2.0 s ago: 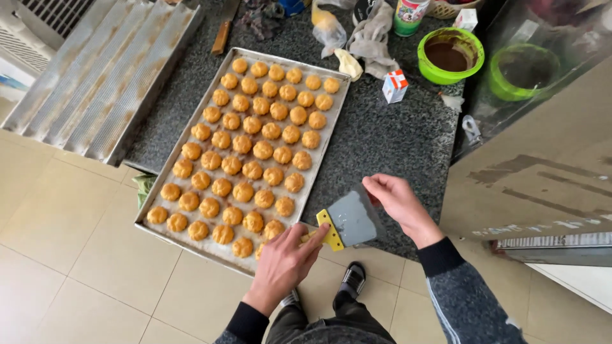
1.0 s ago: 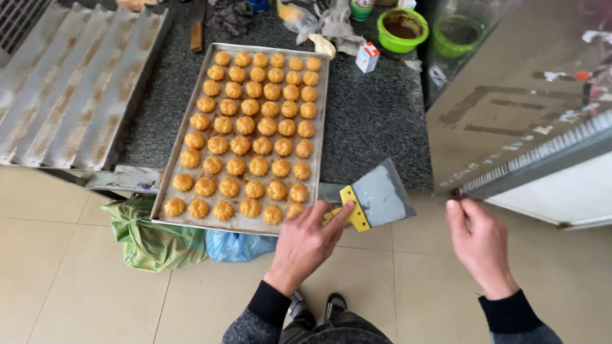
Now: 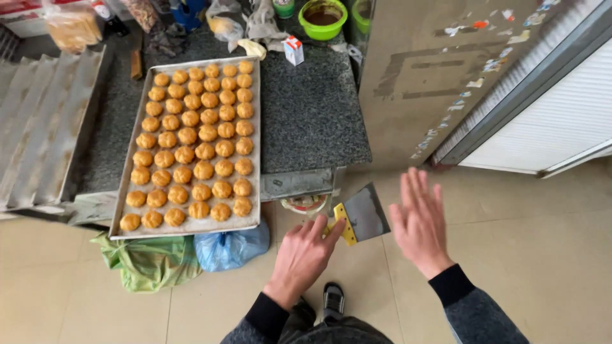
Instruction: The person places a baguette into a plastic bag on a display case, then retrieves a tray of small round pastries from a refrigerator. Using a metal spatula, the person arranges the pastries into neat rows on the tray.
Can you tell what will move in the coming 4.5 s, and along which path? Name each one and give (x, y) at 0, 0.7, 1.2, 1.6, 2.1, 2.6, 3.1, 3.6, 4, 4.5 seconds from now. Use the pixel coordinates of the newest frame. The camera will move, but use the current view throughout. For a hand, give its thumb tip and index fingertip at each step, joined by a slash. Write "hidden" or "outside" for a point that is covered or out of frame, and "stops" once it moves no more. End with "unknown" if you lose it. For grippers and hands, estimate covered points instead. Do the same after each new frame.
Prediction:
metal spatula with yellow handle: (354, 220) (270, 149) (339, 174) (215, 211) (126, 240) (128, 234) (118, 224) (105, 237) (132, 221) (137, 220)
left hand: (324, 232)/(339, 221) (284, 189)/(268, 163) (318, 212)/(322, 177) (211, 246)/(203, 220) (140, 269)/(121, 252) (135, 262)/(122, 244) (119, 254)/(110, 233) (104, 263)/(101, 245) (124, 243)/(128, 241) (131, 244)/(133, 236)
right hand: (390, 208)/(402, 177) (374, 189)/(331, 184) (380, 226)/(377, 236) (284, 226)/(293, 213) (220, 233)/(220, 234) (238, 211)/(230, 220) (233, 221)/(228, 226) (207, 207)/(202, 222) (184, 204)/(173, 218) (192, 210)/(182, 219)

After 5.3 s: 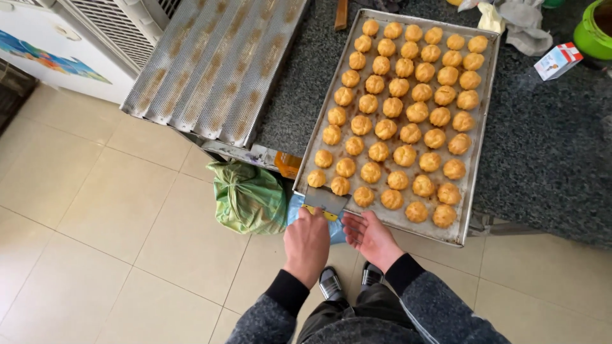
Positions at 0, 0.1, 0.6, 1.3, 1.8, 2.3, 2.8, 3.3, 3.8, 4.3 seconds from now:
metal spatula with yellow handle: (323, 204) (324, 197) (324, 192) (318, 200) (279, 198) (284, 173) (336, 162) (338, 153) (340, 146) (340, 139)
small round golden pastry: (317, 179) (317, 175) (320, 174) (318, 181) (334, 195) (334, 195) hidden hidden hidden hidden
small round golden pastry: (332, 136) (332, 136) (332, 136) (332, 136) (332, 136) (332, 136) (332, 136) (331, 134) (334, 133) (344, 129)
small round golden pastry: (355, 145) (355, 145) (355, 145) (355, 145) (355, 145) (355, 145) (355, 145) (356, 140) (355, 139) (369, 136)
left hand: (316, 223)/(318, 218) (319, 217)/(321, 211) (319, 210)/(321, 200) (306, 203)/(309, 207) (256, 217)/(268, 210) (275, 200)/(274, 179) (325, 176)/(328, 184) (339, 162)/(334, 175) (338, 162)/(336, 162) (339, 151)/(339, 136)
right hand: (360, 213)/(345, 214) (360, 213)/(345, 215) (360, 213)/(345, 214) (356, 209)/(342, 220) (324, 158)/(327, 141) (331, 161)/(330, 152) (349, 208)/(357, 215) (347, 213)/(358, 225) stops

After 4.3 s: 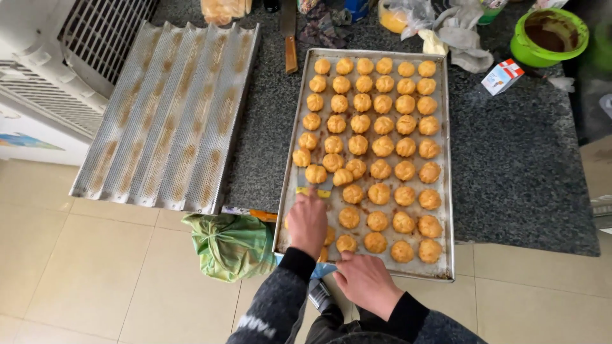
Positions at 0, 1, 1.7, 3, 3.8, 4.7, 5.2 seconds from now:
metal spatula with yellow handle: (314, 188) (233, 231) (311, 172) (322, 147) (315, 151) (254, 171) (315, 123)
left hand: (314, 201)/(311, 184) (231, 254)/(226, 237) (308, 193)/(306, 184) (322, 163)/(320, 157) (305, 166)/(307, 162) (254, 193)/(249, 178) (311, 147)/(310, 135)
right hand: (334, 271)/(345, 273) (298, 162)/(311, 152) (318, 197)/(331, 187) (329, 198)/(337, 205) (328, 176)/(326, 179) (306, 129)/(312, 131) (320, 150)/(329, 141)

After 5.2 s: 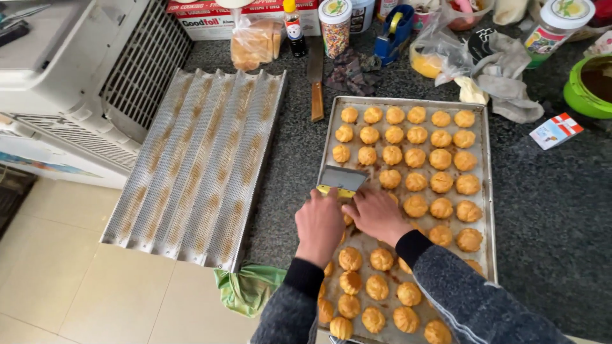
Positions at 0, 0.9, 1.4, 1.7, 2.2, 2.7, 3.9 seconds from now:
metal spatula with yellow handle: (339, 184) (350, 163) (354, 154) (356, 142) (349, 144) (306, 210) outside
left hand: (335, 210)/(335, 196) (350, 179)/(348, 175) (353, 164)/(352, 159) (356, 153)/(353, 144) (340, 157)/(340, 165) (298, 241)/(294, 215) outside
right hand: (345, 208)/(354, 196) (353, 208)/(358, 214) (349, 207)/(360, 214) (346, 215)/(357, 208) (341, 208)/(360, 200) (372, 217)/(369, 203) outside

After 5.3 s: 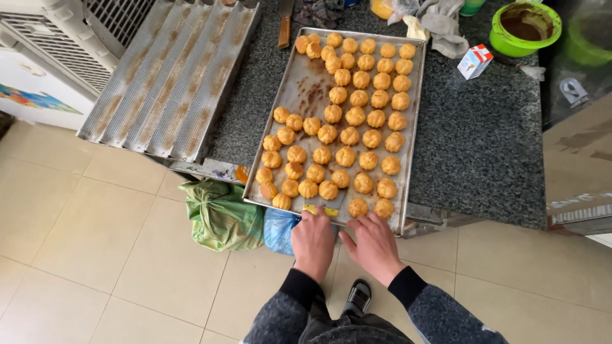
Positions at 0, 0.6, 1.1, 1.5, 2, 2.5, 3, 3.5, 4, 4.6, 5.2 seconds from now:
metal spatula with yellow handle: (321, 206) (322, 202) (286, 220) (278, 176) (328, 182) (333, 181) (333, 180) (328, 176) (329, 171) (335, 160) (337, 155)
small round golden pastry: (322, 155) (322, 155) (322, 155) (322, 155) (322, 155) (322, 155) (322, 155) (323, 151) (323, 148) (314, 138) (307, 129)
small round golden pastry: (345, 157) (345, 157) (345, 157) (345, 157) (345, 157) (345, 157) (345, 157) (347, 154) (346, 151) (340, 144) (341, 144)
left hand: (321, 221)/(320, 210) (316, 214)/(318, 212) (275, 238)/(274, 235) (260, 206)/(268, 187) (326, 202)/(327, 200) (330, 200)/(330, 202) (332, 195)/(336, 199) (325, 188)/(329, 193) (326, 187)/(327, 188) (333, 172)/(333, 174) (337, 166)/(337, 173)
right hand: (342, 236)/(350, 227) (343, 222)/(346, 217) (313, 179)/(316, 163) (329, 180)/(331, 169) (405, 193)/(413, 176) (405, 195)/(412, 174) stops

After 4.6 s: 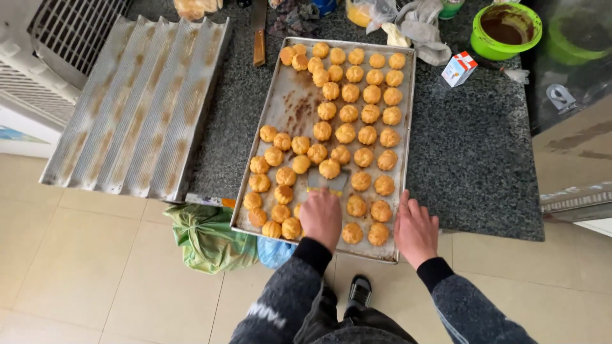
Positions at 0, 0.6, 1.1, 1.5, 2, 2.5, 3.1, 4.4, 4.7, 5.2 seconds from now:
metal spatula with yellow handle: (325, 186) (327, 180) (325, 177) (316, 175) (272, 199) (232, 165) (316, 161) (329, 154) (331, 149) (334, 133)
left hand: (324, 200)/(325, 202) (328, 193)/(329, 200) (326, 192)/(325, 186) (313, 187)/(313, 194) (265, 221)/(262, 209) (223, 201)/(220, 174) (304, 181)/(307, 180) (328, 171)/(328, 169) (331, 163)/(331, 161) (335, 147)/(336, 147)
right hand: (399, 217)/(405, 193) (398, 218)/(404, 192) (397, 216)/(403, 191) (396, 215)/(404, 191) (325, 152)/(325, 141) (319, 156)/(322, 151) (417, 162)/(427, 153) (404, 163)/(409, 155) stops

